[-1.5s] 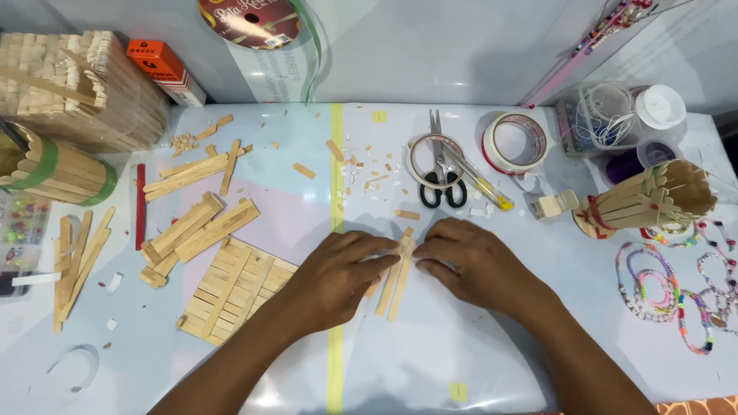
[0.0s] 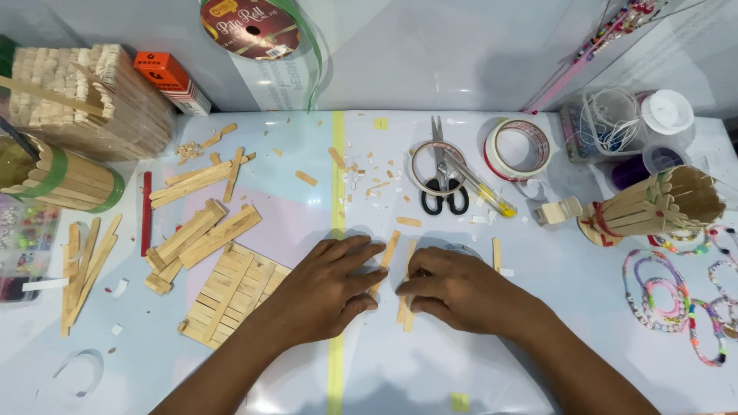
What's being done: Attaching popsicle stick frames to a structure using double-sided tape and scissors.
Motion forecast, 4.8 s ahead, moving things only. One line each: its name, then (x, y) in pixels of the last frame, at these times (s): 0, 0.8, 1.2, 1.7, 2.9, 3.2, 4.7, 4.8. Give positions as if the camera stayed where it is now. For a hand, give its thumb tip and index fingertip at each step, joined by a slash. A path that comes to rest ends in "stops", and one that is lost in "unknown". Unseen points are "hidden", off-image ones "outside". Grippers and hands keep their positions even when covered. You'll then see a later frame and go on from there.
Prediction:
left hand: (375, 301)/(383, 275) (393, 296)/(398, 263) (393, 301)/(400, 279) (395, 303)/(401, 290) stops
right hand: (411, 303)/(402, 294) (416, 293)/(416, 247) (416, 294)/(412, 248) (414, 304)/(406, 251) (409, 326)/(409, 250) (409, 324)/(408, 249) (478, 306)/(480, 259) (475, 313)/(481, 269)

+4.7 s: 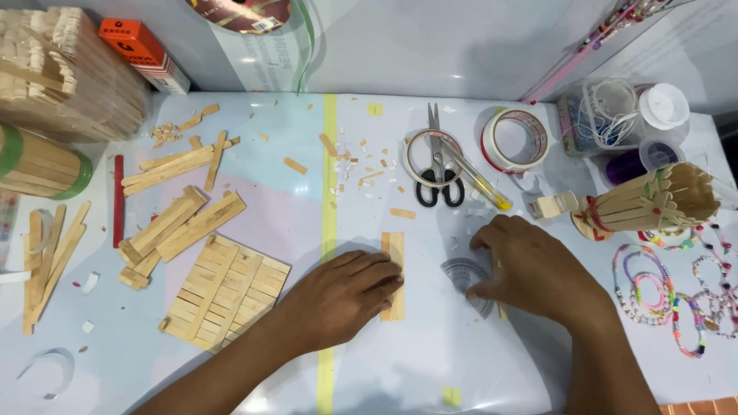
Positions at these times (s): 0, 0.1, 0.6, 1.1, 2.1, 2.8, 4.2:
clear plastic protractor: (469, 284) (469, 282) (466, 288) (429, 237) (408, 238) (409, 239) hidden
right hand: (473, 301)/(476, 253) (470, 308)/(476, 263) (468, 305)/(470, 278) (426, 235)/(420, 229) (406, 235)/(403, 230) (406, 235)/(404, 231) (414, 219)/(411, 211)

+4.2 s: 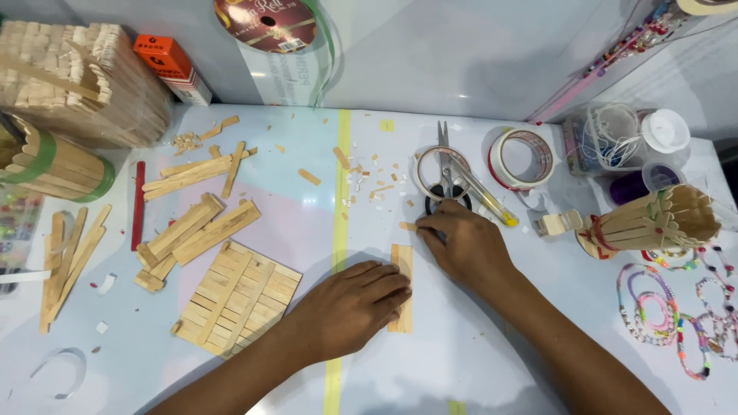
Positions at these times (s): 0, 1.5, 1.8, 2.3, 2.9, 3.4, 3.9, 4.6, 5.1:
short popsicle stick piece: (411, 227) (425, 231) (413, 263) (392, 276) (393, 279) (409, 245) stops
right hand: (423, 232)/(420, 224) (427, 247)/(422, 234) (415, 269)/(401, 255) (409, 283)/(379, 276) (402, 286)/(395, 280) (416, 253)/(415, 245) (421, 257)/(418, 248) (420, 251)/(414, 243) (419, 248)/(410, 239)

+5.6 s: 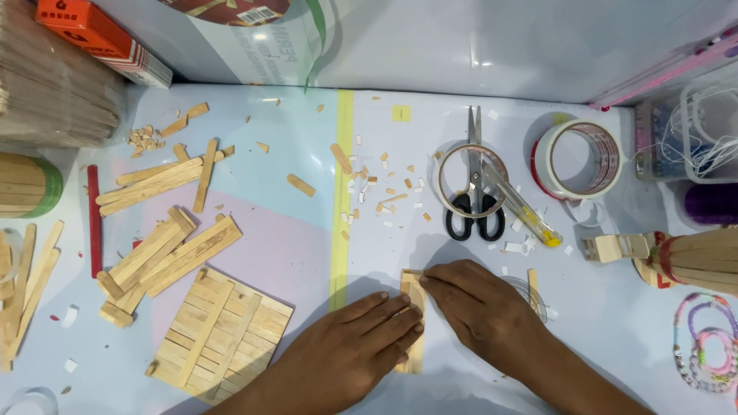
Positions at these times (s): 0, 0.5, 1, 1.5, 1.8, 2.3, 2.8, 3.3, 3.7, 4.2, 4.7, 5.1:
clear plastic protractor: (524, 295) (524, 295) (524, 295) (524, 295) (524, 295) (516, 296) (508, 298) (501, 299) (499, 292) (442, 268) (436, 276) (436, 276)
left hand: (404, 349)/(418, 327) (403, 351)/(419, 328) (401, 350)/(419, 328) (404, 351)/(419, 328) (403, 349)/(418, 328) (402, 350)/(418, 328) (405, 355)/(419, 329) (403, 354)/(420, 332) (403, 358)/(418, 335) (405, 359)/(416, 340) (412, 368)/(415, 337) (411, 373)/(416, 335)
right hand: (431, 292)/(422, 279) (430, 292)/(421, 279) (430, 291)/(422, 281) (432, 290)/(423, 279) (433, 290)/(421, 279) (456, 286)/(438, 273) (446, 289)/(451, 274) (505, 322)/(496, 275) (503, 303)/(504, 297) (436, 276)/(441, 272) (426, 281)/(431, 278) (426, 283)/(432, 279)

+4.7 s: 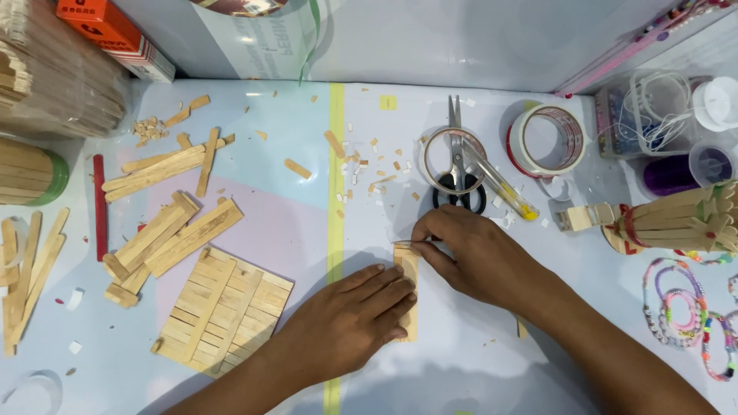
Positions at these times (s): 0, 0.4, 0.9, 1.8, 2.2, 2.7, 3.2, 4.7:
clear plastic protractor: (427, 244) (427, 244) (426, 244) (426, 244) (425, 244) (467, 222) hidden hidden
right hand: (417, 248)/(422, 244) (418, 249)/(423, 246) (418, 249)/(423, 245) (417, 247)/(422, 247) (417, 248)/(422, 246) (451, 225)/(452, 221) (418, 255)/(420, 251) (419, 256)/(422, 249)

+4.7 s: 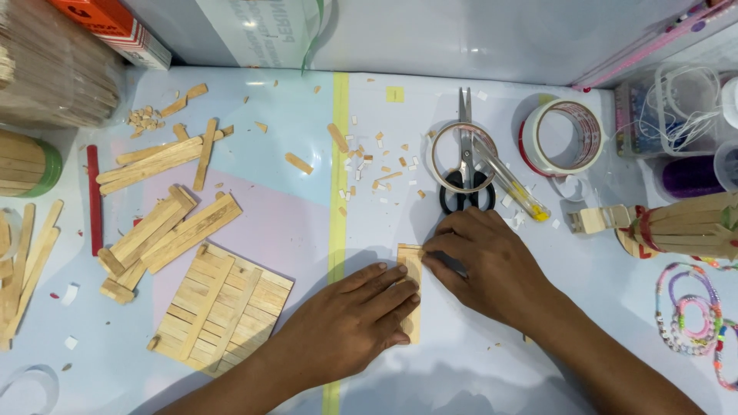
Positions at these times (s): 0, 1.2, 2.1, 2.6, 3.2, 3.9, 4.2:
short popsicle stick piece: (412, 252) (408, 251) (409, 255) (411, 258) (413, 272) (418, 267) (418, 267)
left hand: (410, 334)/(414, 298) (410, 334)/(414, 296) (412, 337)/(416, 298) (410, 339)/(416, 301) (411, 344)/(416, 312) (378, 285)/(401, 268) (392, 265)/(405, 245)
right hand: (424, 258)/(427, 251) (433, 266)/(403, 254) (433, 282)/(406, 259) (431, 289)/(408, 260) (443, 299)/(409, 276) (397, 362)/(411, 307) (398, 369)/(412, 331)

